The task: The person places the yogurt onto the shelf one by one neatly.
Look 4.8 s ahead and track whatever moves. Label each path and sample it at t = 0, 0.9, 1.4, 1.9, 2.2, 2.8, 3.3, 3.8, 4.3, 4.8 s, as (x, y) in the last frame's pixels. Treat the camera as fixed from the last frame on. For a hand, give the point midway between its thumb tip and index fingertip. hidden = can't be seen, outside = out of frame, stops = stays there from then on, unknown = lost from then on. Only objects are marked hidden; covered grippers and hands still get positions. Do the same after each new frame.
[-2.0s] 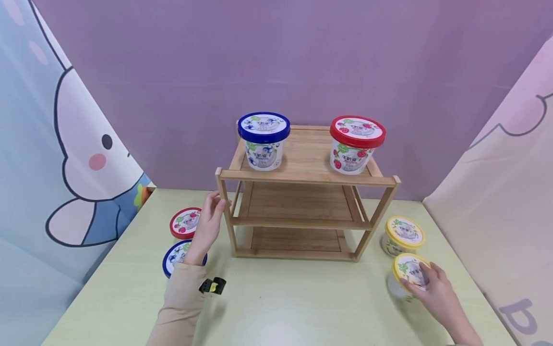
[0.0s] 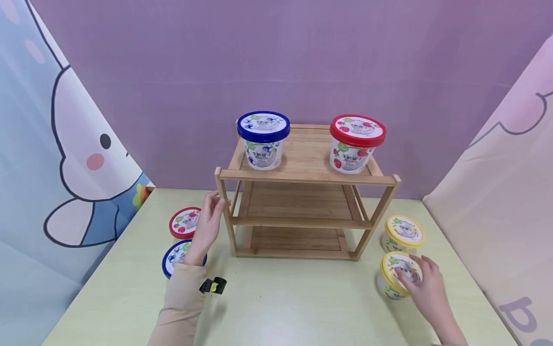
yogurt cup with yellow lid: (398, 276) (400, 277) (399, 276) (398, 276) (398, 277) (398, 277) (397, 274) (391, 268) (378, 259) (355, 250)
right hand: (403, 265) (404, 281) (402, 281) (399, 280) (398, 278) (398, 278) (398, 273) (392, 268) (379, 260) (355, 251)

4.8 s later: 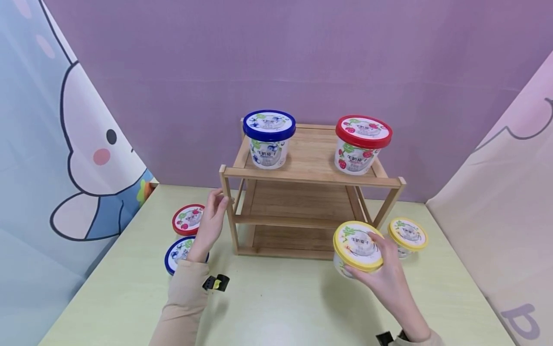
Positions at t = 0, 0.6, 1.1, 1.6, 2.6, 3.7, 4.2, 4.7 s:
yogurt cup with yellow lid: (358, 251) (327, 239) (301, 229) (285, 215) (268, 199) (263, 194) stops
right hand: (358, 252) (326, 239) (299, 229) (282, 213) (267, 186) (261, 180) stops

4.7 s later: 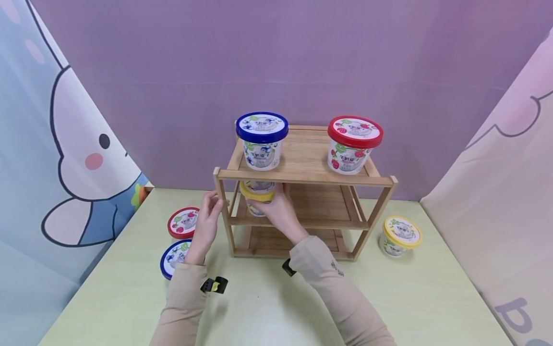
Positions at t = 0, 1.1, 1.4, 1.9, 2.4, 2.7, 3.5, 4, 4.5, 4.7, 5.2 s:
right hand: (259, 183) (278, 199) (286, 206) (303, 216) (320, 225) (330, 228) (364, 239) (381, 242) (394, 236) (396, 236) (397, 232)

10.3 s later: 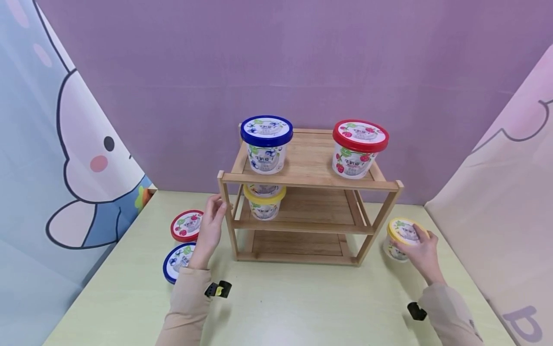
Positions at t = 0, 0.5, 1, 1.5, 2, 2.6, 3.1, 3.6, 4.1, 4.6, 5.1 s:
yogurt cup with yellow lid: (404, 239) (410, 235) (417, 235) (421, 243) (403, 245) (368, 235) (350, 224) (342, 214) (338, 207) stops
right hand: (405, 234) (411, 229) (418, 229) (420, 238) (399, 242) (364, 233) (347, 219) (339, 208) (335, 195) (336, 188) (336, 188)

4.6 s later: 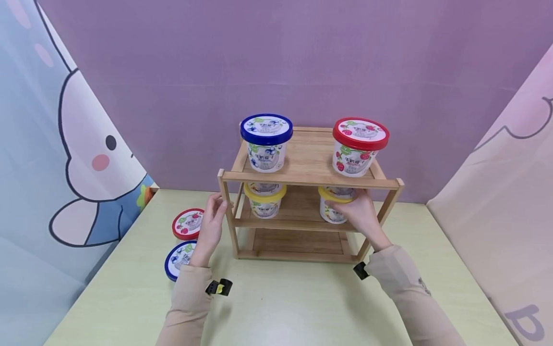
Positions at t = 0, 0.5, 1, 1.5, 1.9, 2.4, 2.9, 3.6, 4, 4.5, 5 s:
right hand: (336, 187) (337, 186) (337, 186) (341, 193) (348, 200) (366, 206) (391, 209) (396, 209) (395, 212) (391, 209) (387, 205)

